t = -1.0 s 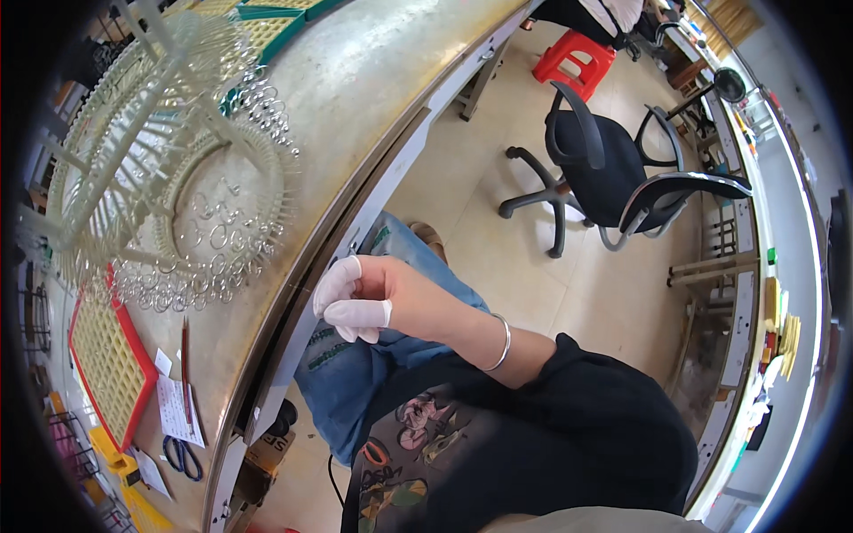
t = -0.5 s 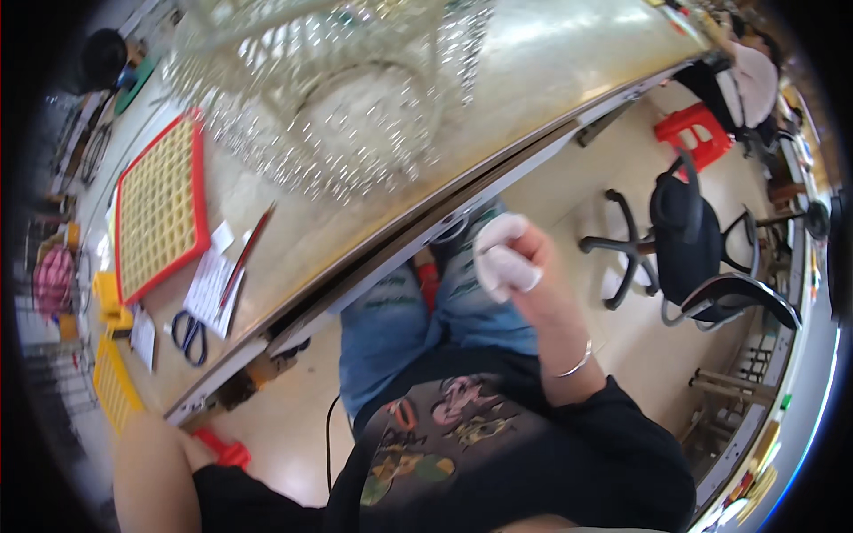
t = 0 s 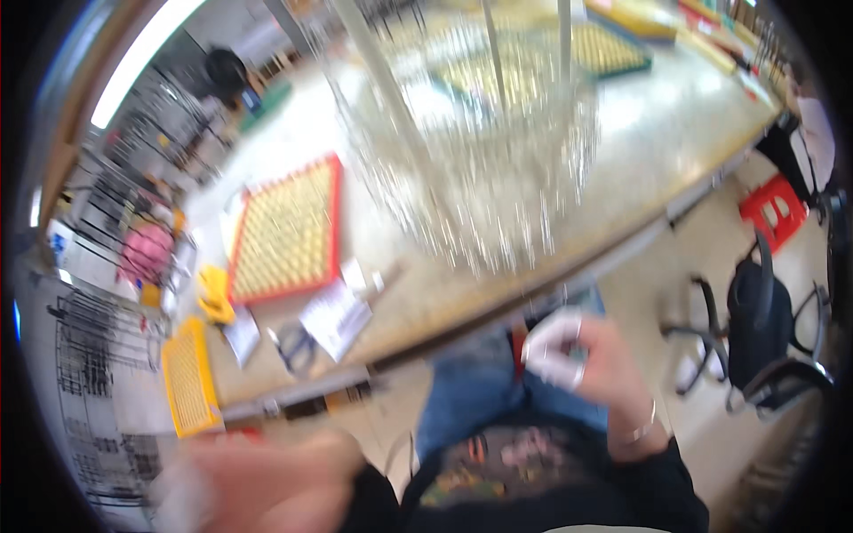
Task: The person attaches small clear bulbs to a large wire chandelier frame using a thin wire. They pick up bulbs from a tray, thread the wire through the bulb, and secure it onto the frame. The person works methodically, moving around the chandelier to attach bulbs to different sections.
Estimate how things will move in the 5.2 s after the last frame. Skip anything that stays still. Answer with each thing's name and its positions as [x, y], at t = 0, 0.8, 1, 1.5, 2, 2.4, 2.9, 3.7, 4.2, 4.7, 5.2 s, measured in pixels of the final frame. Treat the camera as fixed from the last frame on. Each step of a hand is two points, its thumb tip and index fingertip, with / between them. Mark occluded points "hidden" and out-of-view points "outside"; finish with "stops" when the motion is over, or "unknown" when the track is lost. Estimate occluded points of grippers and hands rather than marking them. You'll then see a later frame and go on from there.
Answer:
large white tiered wire frame: [467, 120] [467, 120] [467, 120] [467, 120] [467, 120] [467, 120] [497, 41] [500, 77] [482, 97] [483, 96] [474, 76]
left hand: outside [393, 271]/[400, 265] [382, 248]/[402, 241] [322, 262]/[381, 228] [457, 226]/[465, 215] [493, 205]/[499, 198] [479, 223]/[478, 217] [419, 189]/[414, 185] [398, 177]/[391, 170] [404, 175]/[393, 168] [402, 255]/[403, 249]
right hand: [535, 359]/[536, 355] [724, 146]/[687, 141] [708, 87]/[654, 84] [690, 90]/[658, 75] outside unknown

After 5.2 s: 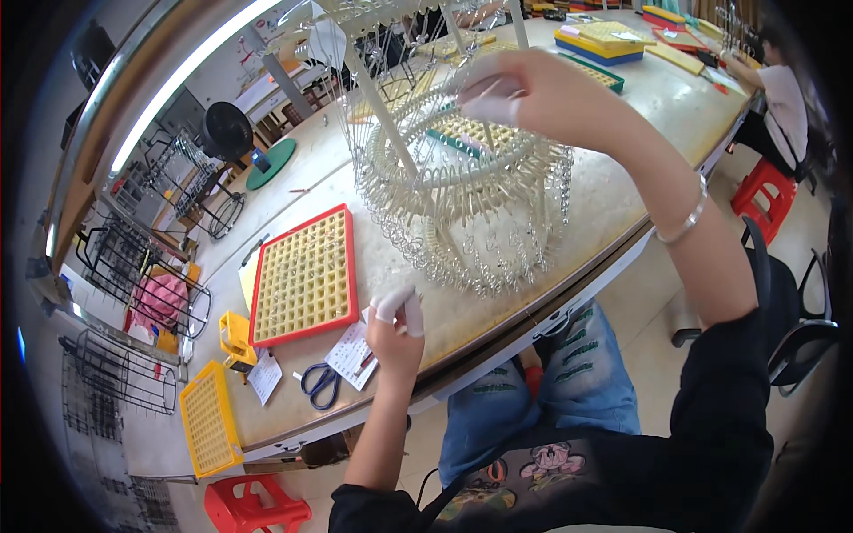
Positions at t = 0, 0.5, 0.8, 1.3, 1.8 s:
large white tiered wire frame: [446, 140] [460, 102] stops
left hand: [409, 296]/[409, 291] [389, 300]/[386, 290] stops
right hand: [474, 113]/[462, 92] outside/[506, 3] [518, 5]/[506, 11] outside/[508, 6] [536, 2]/[513, 17]

